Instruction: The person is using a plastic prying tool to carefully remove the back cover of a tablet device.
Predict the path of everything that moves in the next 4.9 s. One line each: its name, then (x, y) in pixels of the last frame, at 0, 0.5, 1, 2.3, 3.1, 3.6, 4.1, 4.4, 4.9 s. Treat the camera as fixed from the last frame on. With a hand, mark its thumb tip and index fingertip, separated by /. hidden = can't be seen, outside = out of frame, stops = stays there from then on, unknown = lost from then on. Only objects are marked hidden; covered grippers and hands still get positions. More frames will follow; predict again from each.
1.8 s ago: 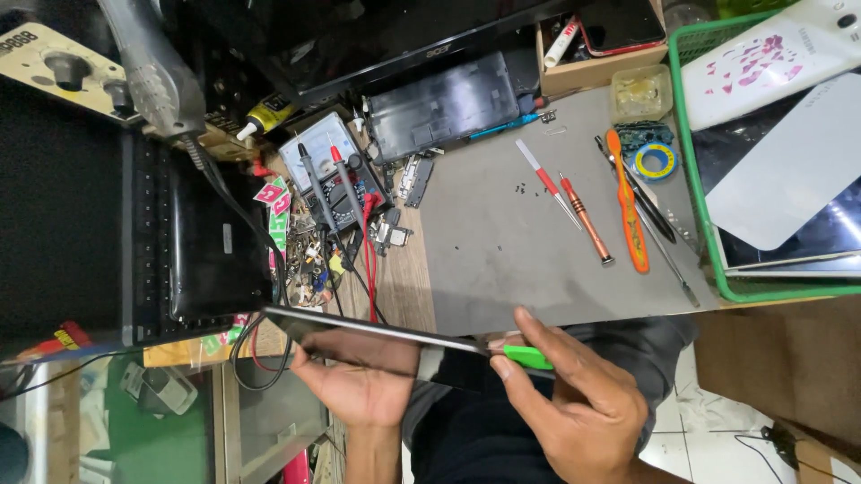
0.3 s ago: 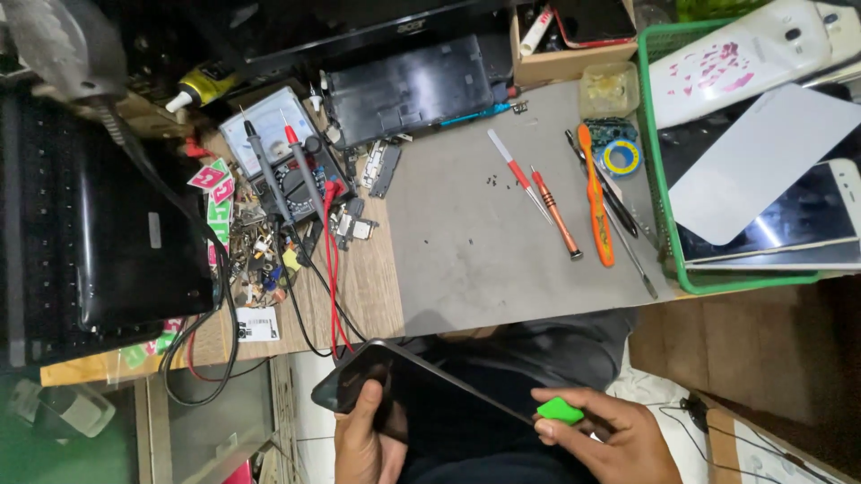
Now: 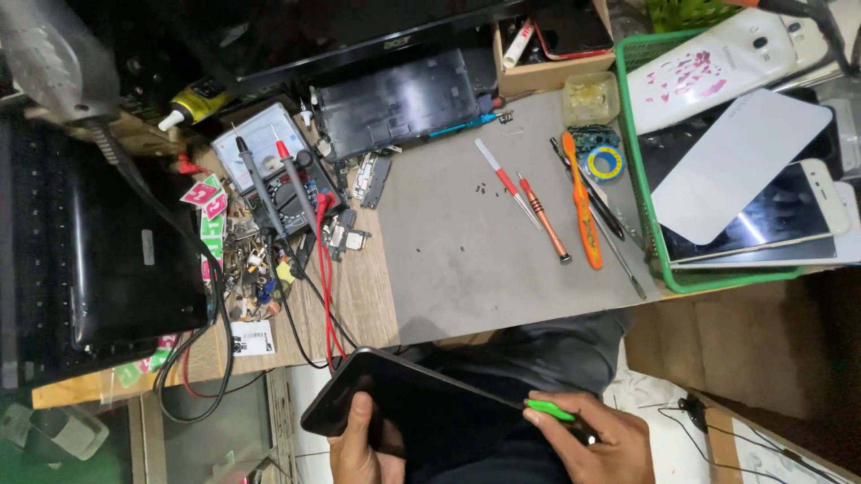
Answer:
green-handled prying blade: (545, 409) (543, 395) (539, 396) (533, 419) (521, 404) (522, 407) (529, 419) (528, 414) (516, 402)
left hand: (365, 391)/(362, 368) (365, 383)/(358, 358) (360, 371)/(355, 349) (352, 405)/(357, 381) (345, 399)/(353, 367) (342, 399)/(350, 370) (351, 391)/(354, 370) (351, 396)/(352, 367) (355, 388)/(358, 364)
right hand: (533, 411)/(532, 405) (523, 408)/(524, 394) (517, 385)/(520, 381) (518, 431)/(518, 418) (504, 408)/(507, 392) (505, 416)/(510, 403) (509, 421)/(519, 408) (507, 418)/(515, 407) (492, 402)/(502, 390)

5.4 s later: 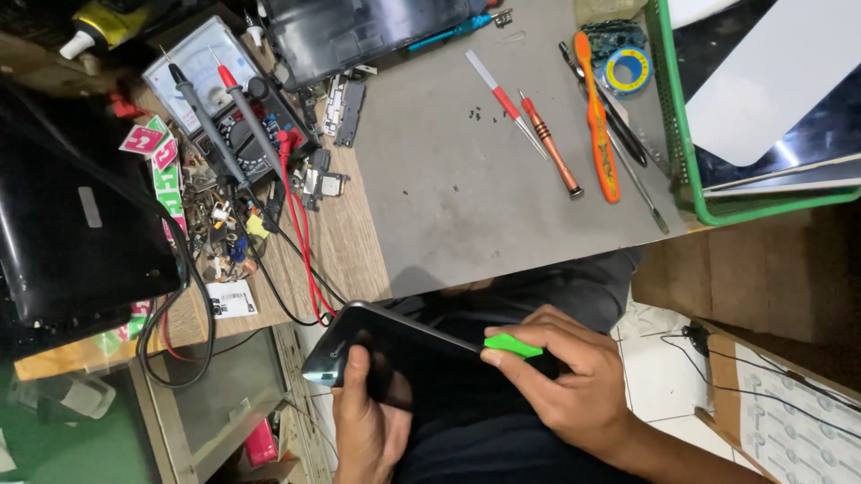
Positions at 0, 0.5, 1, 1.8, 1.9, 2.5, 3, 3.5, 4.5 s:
black tablet: (430, 374) (426, 372) (430, 369) (439, 353) (436, 349) (442, 362) (438, 360) (440, 360) (450, 356)
green-handled prying blade: (510, 346) (484, 347) (486, 318) (483, 286) (476, 289) (478, 293) (477, 285) (468, 298) (493, 264)
left hand: (361, 349)/(361, 324) (363, 348)/(358, 318) (370, 340)/(363, 312) (383, 311)/(375, 285) (382, 308)/(376, 282) (383, 323)/(385, 296) (385, 320)/(389, 294) (391, 318)/(387, 291) (388, 297)/(397, 277)
right hand: (487, 351)/(494, 343) (469, 340)/(479, 330) (463, 331)/(468, 315) (460, 291)/(473, 286) (453, 287)/(465, 284) (452, 305)/(461, 300) (451, 299)/(471, 300) (443, 292)/(456, 285) (470, 280)/(479, 230)

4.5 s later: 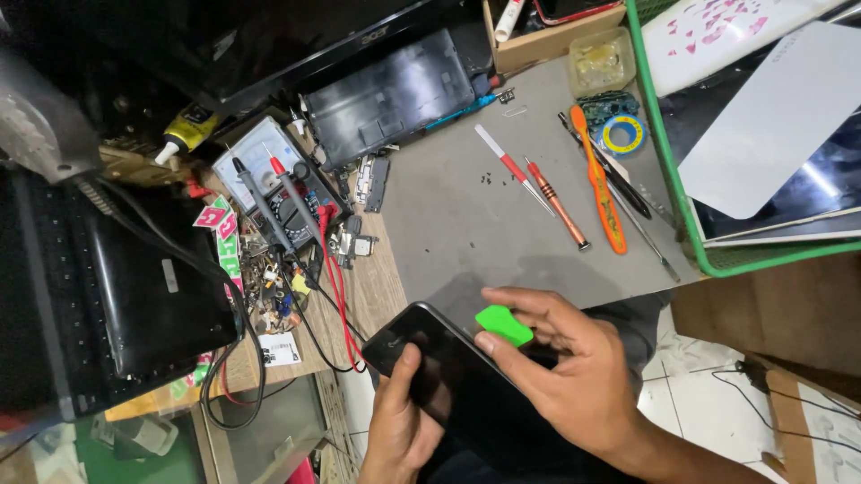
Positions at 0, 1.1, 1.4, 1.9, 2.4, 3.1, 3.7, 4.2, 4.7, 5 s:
black tablet: (474, 403) (472, 403) (469, 414) (470, 413) (476, 412) (474, 410) (478, 433) (479, 423) (465, 385) (400, 368)
green-handled prying blade: (502, 325) (494, 316) (491, 326) (497, 328) (505, 329) (492, 320) (510, 328) (507, 327) (536, 236) (510, 231)
left hand: (414, 348)/(422, 328) (439, 350)/(437, 312) (438, 356)/(434, 318) (439, 355)/(439, 316) (453, 358)/(454, 323) (456, 362)/(453, 325) (468, 383)/(473, 357) (466, 374)/(469, 342) (430, 344)/(422, 313) (366, 334)/(365, 315)
right hand: (482, 339)/(487, 295) (480, 315)/(487, 281) (473, 326)/(487, 291) (477, 326)/(491, 301) (484, 319)/(506, 300) (479, 322)/(481, 299) (497, 344)/(488, 299) (491, 336)/(486, 306) (517, 250)/(527, 203) (505, 248)/(517, 218)

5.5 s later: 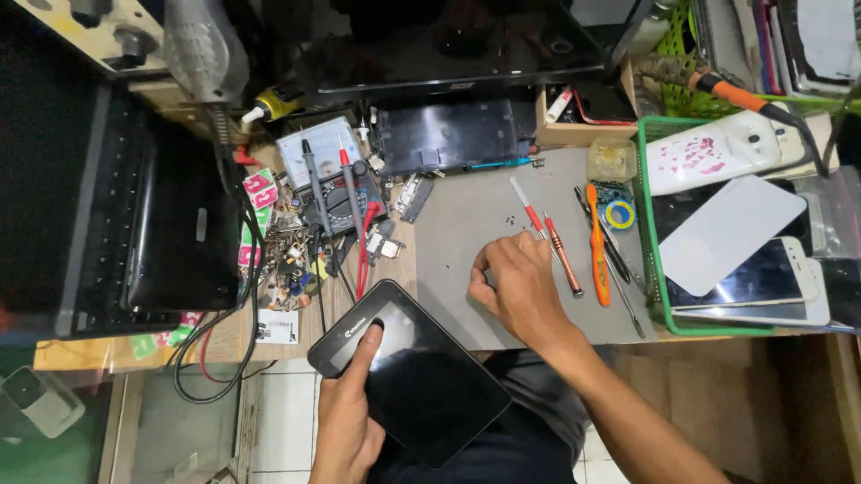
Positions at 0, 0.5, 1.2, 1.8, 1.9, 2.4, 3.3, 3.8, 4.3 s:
black tablet: (409, 372) (401, 377) (343, 429) (334, 431) (336, 429) (344, 416) (465, 276) (457, 263) (460, 264)
left hand: (379, 320)/(375, 308) (401, 311)/(401, 297) (281, 384)/(296, 363) (253, 390)/(282, 365) (255, 386)/(284, 362) (276, 366)/(310, 345) (397, 242)/(458, 236) (339, 235)/(443, 213) (362, 223)/(452, 212)
right hand: (481, 263)/(499, 232) (446, 260)/(477, 225) (374, 286)/(385, 220) (349, 313)/(353, 233) (355, 313)/(360, 232) (370, 319)/(378, 232) (449, 359)/(496, 246) (447, 342)/(489, 229) (442, 343)/(486, 229)

